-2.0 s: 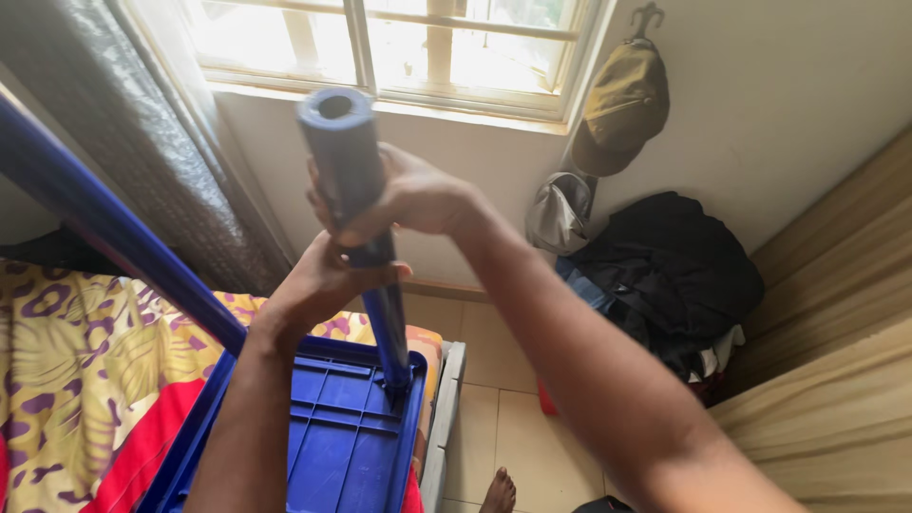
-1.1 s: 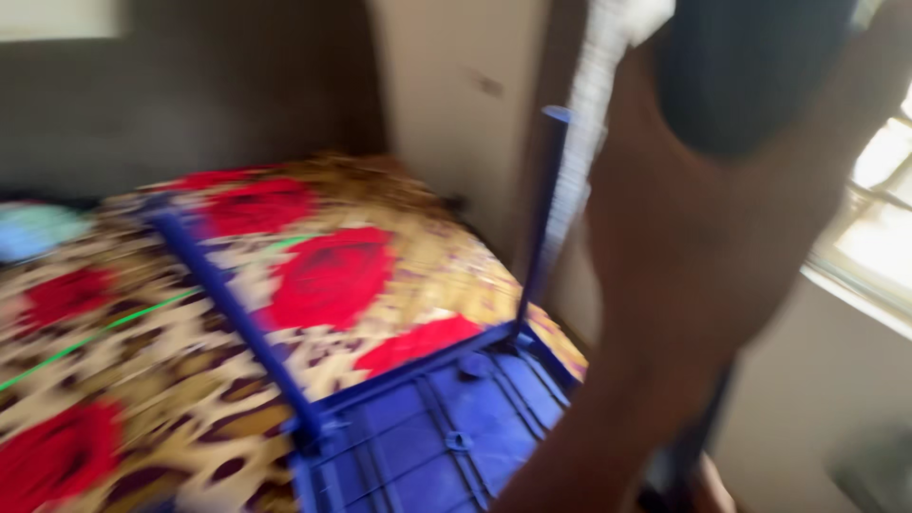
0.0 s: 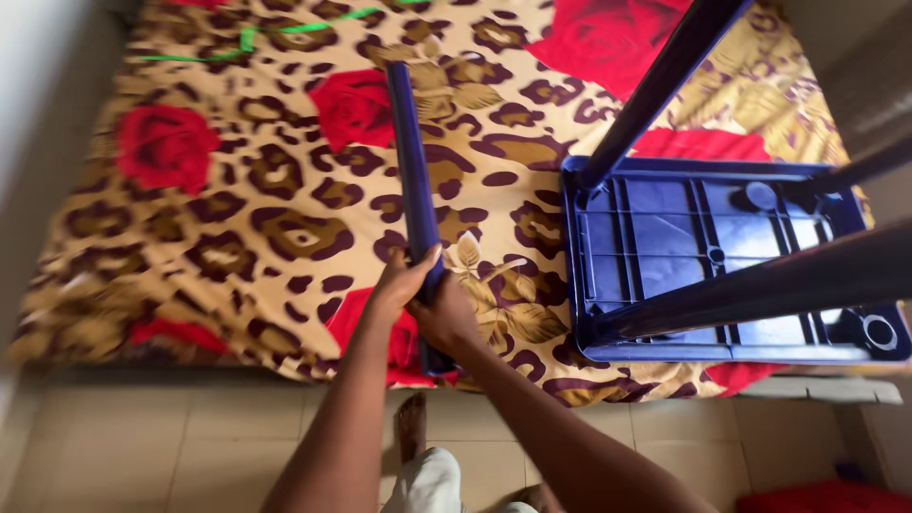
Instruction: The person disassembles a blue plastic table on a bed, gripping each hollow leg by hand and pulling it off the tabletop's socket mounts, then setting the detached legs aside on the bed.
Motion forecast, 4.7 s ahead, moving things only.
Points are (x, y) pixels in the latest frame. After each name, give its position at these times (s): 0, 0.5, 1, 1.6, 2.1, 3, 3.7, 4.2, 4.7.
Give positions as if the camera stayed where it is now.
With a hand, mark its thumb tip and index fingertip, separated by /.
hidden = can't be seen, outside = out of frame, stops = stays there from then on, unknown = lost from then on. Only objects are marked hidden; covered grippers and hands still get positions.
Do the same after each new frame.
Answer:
blue plastic table leg: (418, 214) (414, 193) (482, 105) stops
blue plastic table leg: (762, 289) (762, 289) (762, 289) (798, 267) (868, 304) (843, 285) (840, 304) (844, 289) (849, 295)
left hand: (448, 238)/(431, 243) (424, 277)/(383, 235) (714, 305)/(737, 163) (810, 296)/(851, 262) outside (890, 346)/(897, 328) (864, 363)/outside (886, 343)/outside (858, 341)/(911, 302)
right hand: (406, 300)/(436, 277) (451, 283)/(473, 271) outside outside outside outside outside outside outside

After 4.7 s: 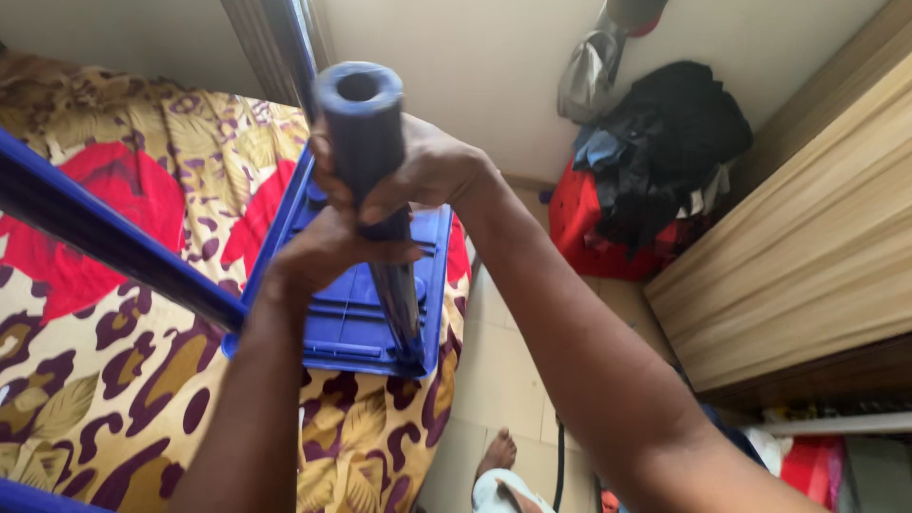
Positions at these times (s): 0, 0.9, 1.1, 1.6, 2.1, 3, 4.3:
blue plastic table leg: (385, 235) (394, 233) (391, 222) (394, 231) (381, 230) (313, 264) (331, 251)
left hand: (410, 254)/(397, 211) (419, 230)/(415, 189) (426, 208)/(424, 175) (425, 210)/(399, 182) (408, 208)/(396, 160) (332, 262)/(321, 205) (374, 230)/(350, 206)
right hand: (373, 220)/(336, 165) (361, 196)/(353, 154) (349, 180)/(348, 123) (329, 157)/(345, 116) (311, 175)/(353, 90) (264, 260)/(224, 198) (237, 184)/(267, 140)

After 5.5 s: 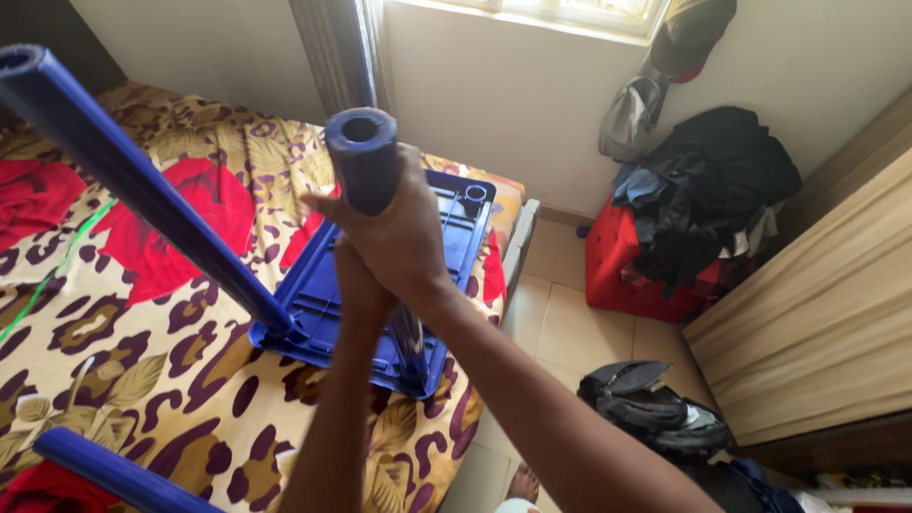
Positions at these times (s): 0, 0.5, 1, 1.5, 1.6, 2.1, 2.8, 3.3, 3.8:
blue plastic table leg: (388, 264) (392, 262) (402, 260) (381, 250) (401, 253) (383, 250) (384, 262) (401, 242) (396, 231)
left hand: (413, 230)/(396, 211) (425, 245)/(381, 184) (437, 235)/(392, 217) (417, 223)/(399, 210) (416, 221)/(402, 200) (418, 253)/(402, 229) (409, 252)/(395, 208) (447, 225)/(386, 197) (443, 278)/(417, 259)
right hand: (309, 204)/(357, 152) (374, 240)/(346, 197) (347, 193)/(381, 162) (323, 195)/(341, 145) (320, 191)/(379, 139) (360, 233)/(327, 189) (340, 208)/(325, 161) (325, 179)/(400, 108) (370, 130)/(343, 72)

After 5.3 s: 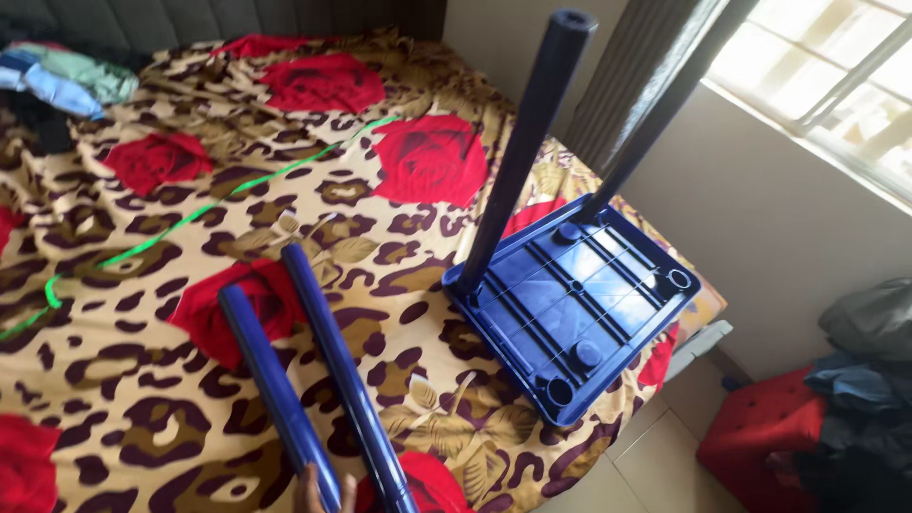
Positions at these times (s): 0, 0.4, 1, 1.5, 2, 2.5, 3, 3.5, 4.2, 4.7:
blue plastic table leg: (282, 406) (294, 346) stops
blue plastic table leg: (519, 157) (519, 157) (513, 159) (495, 169) (510, 151) (499, 160) (504, 164) (476, 188) (497, 171) (479, 187)
left hand: (349, 432)/(301, 423) (484, 270)/(446, 241) (515, 127)/(486, 105) (488, 145)/(476, 126) (514, 133)/(495, 116) (490, 122)/(447, 101) (501, 141)/(477, 122) (446, 146)/(428, 133) (479, 157)/(455, 139) (457, 141)/(424, 131)
right hand: outside/(493, 500) (580, 296)/(582, 277) (484, 57)/(495, 37) (464, 66)/(482, 47) (491, 79)/(475, 63) (478, 66)/(476, 45) (492, 79)/(468, 71) (459, 70)/(467, 48) (505, 104)/(468, 77) (458, 100)/(441, 72)

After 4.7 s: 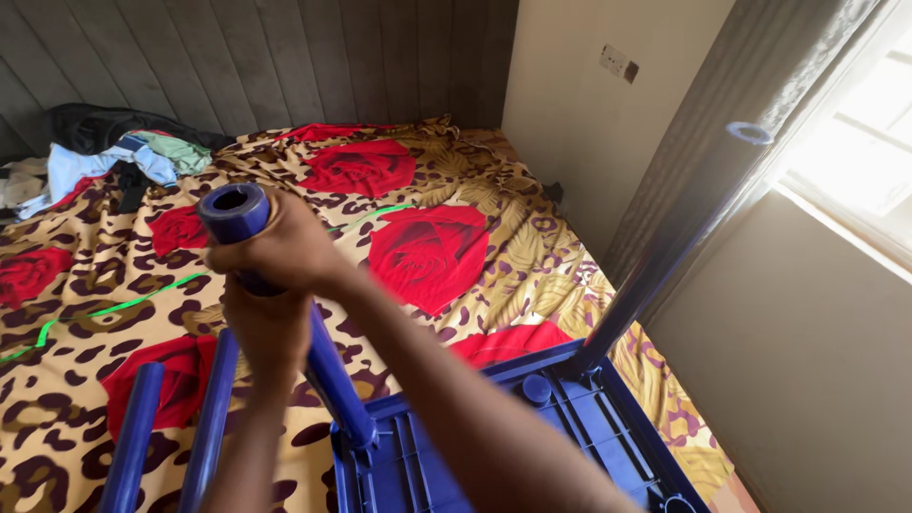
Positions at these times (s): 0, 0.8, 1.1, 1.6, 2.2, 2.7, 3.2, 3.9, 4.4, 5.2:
blue plastic table leg: (304, 335) (306, 337) (310, 327) (312, 336) (319, 342) (318, 337) (319, 334) (317, 349) (306, 357) (311, 343)
left hand: (312, 272)/(276, 258) (309, 273)/(284, 239) (329, 271)/(283, 238) (313, 263)/(283, 233) (335, 312)/(338, 279) (333, 290)/(301, 266) (324, 258)/(291, 241) (319, 263)/(294, 254) (316, 316)/(310, 285) (323, 283)/(306, 275)
right hand: (201, 256)/(214, 218) (201, 216)/(267, 180) (232, 250)/(212, 206) (186, 245)/(267, 182) (294, 283)/(256, 247) (219, 259)/(239, 211) (216, 215)/(285, 194) (212, 250)/(282, 205) (261, 320)/(226, 278) (210, 265)/(254, 193)

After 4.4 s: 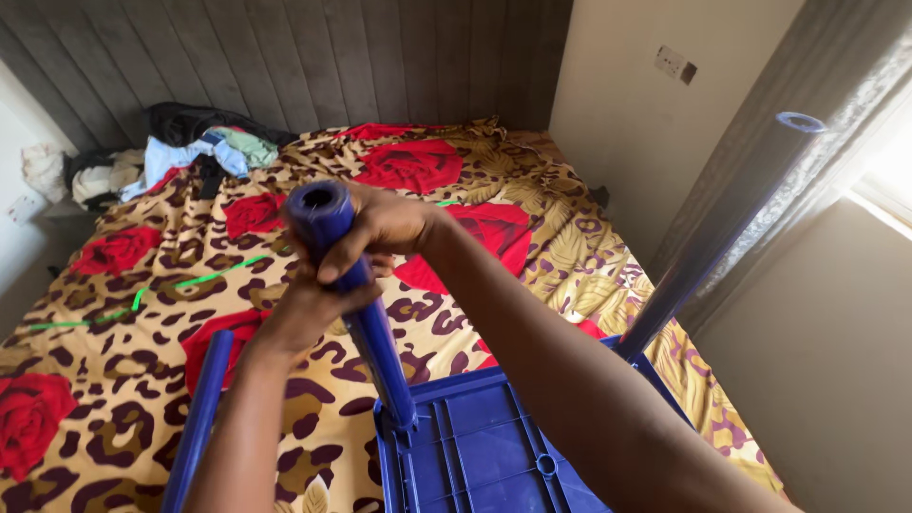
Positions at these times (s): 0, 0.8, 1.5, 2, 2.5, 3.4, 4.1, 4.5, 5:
blue plastic table leg: (366, 321) (368, 313) (369, 311) (363, 310) (352, 327) (374, 315) (369, 298) (286, 300) (235, 476)
left hand: (375, 286)/(370, 260) (379, 262)/(363, 255) (386, 272)/(365, 258) (375, 288)/(362, 276) (380, 285)/(352, 267) (386, 308)/(370, 276) (390, 285)/(371, 260) (265, 235)/(252, 233) outside
right hand: (334, 281)/(306, 244) (293, 234)/(330, 175) (300, 237)/(343, 190) (322, 273)/(301, 240) (282, 271)/(327, 234) (347, 275)/(323, 237) (356, 269)/(338, 233) (368, 462)/(380, 409) outside

